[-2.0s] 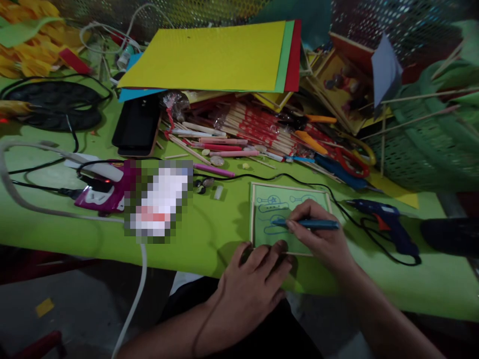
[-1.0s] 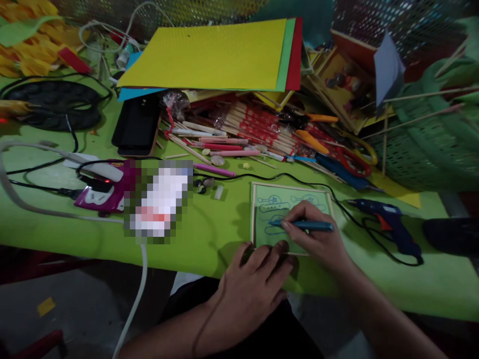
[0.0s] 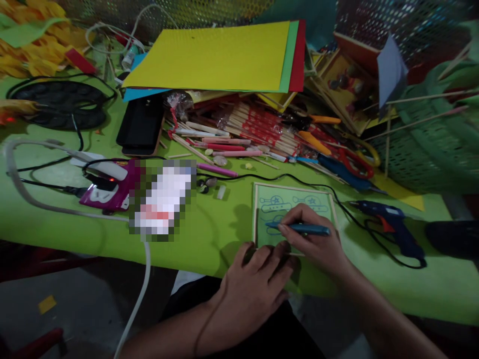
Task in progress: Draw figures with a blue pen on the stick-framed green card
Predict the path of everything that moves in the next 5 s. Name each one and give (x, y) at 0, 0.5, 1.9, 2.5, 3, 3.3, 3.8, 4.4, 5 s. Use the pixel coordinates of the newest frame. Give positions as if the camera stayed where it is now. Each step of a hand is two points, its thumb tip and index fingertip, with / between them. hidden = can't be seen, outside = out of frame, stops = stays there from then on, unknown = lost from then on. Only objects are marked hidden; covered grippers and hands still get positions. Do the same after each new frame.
blue pen: (299, 228) (296, 229) (296, 227) (294, 230) (306, 228) (304, 228) (302, 229) (303, 228) (319, 244)
right hand: (280, 225)/(285, 229) (277, 228)/(281, 229) (278, 225)/(283, 223) (276, 229)/(281, 227) (285, 225)/(290, 225) (284, 226)/(289, 226) (281, 227)/(287, 227) (286, 224)/(291, 225) (299, 238)/(306, 240)

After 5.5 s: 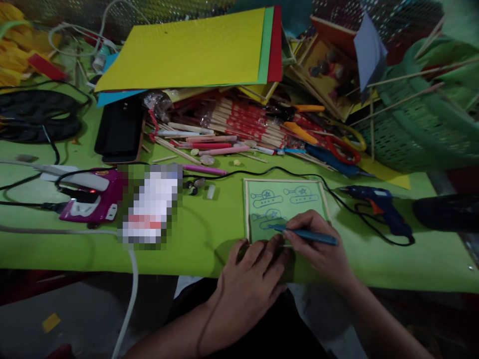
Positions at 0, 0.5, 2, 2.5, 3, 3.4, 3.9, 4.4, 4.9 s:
blue pen: (305, 233) (305, 233) (311, 233) (309, 232) (317, 232) (316, 232) (319, 232) stops
right hand: (286, 230)/(292, 230) (286, 230)/(293, 232) (292, 227)/(299, 230) (292, 228)/(298, 230) (298, 225)/(305, 229) (297, 226)/(305, 230) (300, 224)/(307, 229) stops

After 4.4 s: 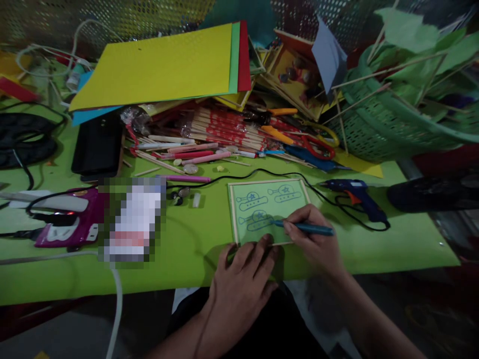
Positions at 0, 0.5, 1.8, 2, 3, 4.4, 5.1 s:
blue pen: (305, 227) (303, 226) (348, 217) (352, 216) (341, 215) (345, 215) (325, 218)
left hand: (276, 277)/(276, 249) (275, 278)/(276, 249) (281, 284)/(281, 250) (297, 292)/(299, 255) (305, 284)/(314, 253) (303, 279)/(312, 250) (305, 278)/(313, 245)
right hand: (286, 221)/(293, 226) (286, 220)/(293, 226) (336, 213)/(341, 208) (345, 212)/(344, 207) (333, 211)/(329, 206) (338, 210)/(332, 205) (311, 213)/(316, 216)

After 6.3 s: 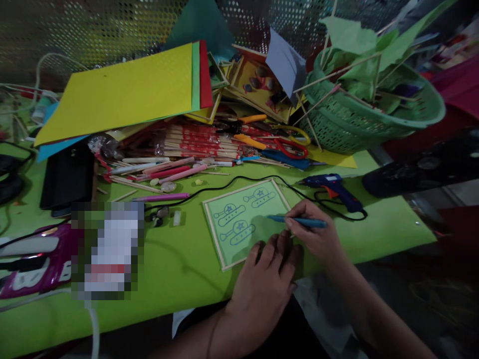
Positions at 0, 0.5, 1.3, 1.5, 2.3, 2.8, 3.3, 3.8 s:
blue pen: (298, 220) (305, 218) (311, 216) (303, 221) (301, 221) (308, 215) (306, 225) (302, 227)
right hand: (287, 219)/(291, 220) (292, 214)/(297, 217) (301, 212)/(305, 216) (291, 216)/(296, 220) (290, 216)/(295, 220) (297, 211)/(304, 215) (294, 221)/(299, 224) (289, 223)/(294, 226)

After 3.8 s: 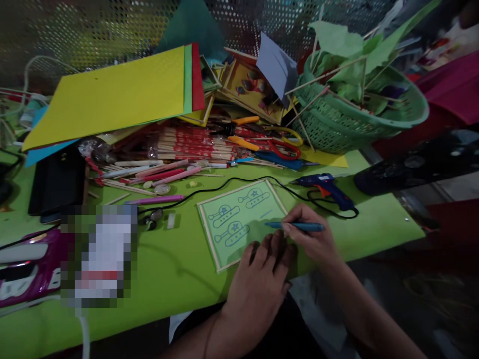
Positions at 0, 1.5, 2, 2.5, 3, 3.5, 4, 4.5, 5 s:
blue pen: (295, 226) (312, 218) (304, 216) (302, 216) (303, 216) (298, 222) (291, 223) stops
right hand: (282, 223)/(288, 226) (300, 210)/(305, 215) (293, 211)/(298, 215) (291, 210)/(295, 214) (290, 209)/(297, 214) (285, 219)/(291, 220) (280, 221)/(286, 222) (279, 222)/(284, 222) (279, 225)/(285, 226)

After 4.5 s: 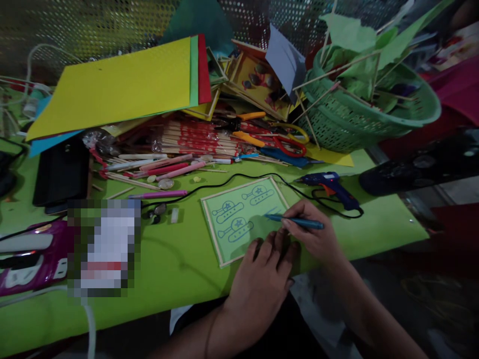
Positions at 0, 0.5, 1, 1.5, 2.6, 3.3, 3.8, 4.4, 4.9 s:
blue pen: (295, 221) (294, 223) (299, 223) (310, 214) (311, 215) (313, 217) (303, 209) (298, 213) (296, 214)
right hand: (284, 219)/(288, 219) (283, 222)/(289, 223) (286, 220)/(294, 222) (297, 207)/(305, 211) (298, 209)/(306, 214) (301, 210)/(309, 215) (290, 210)/(293, 207) (285, 213)/(292, 212) (284, 213)/(291, 214)

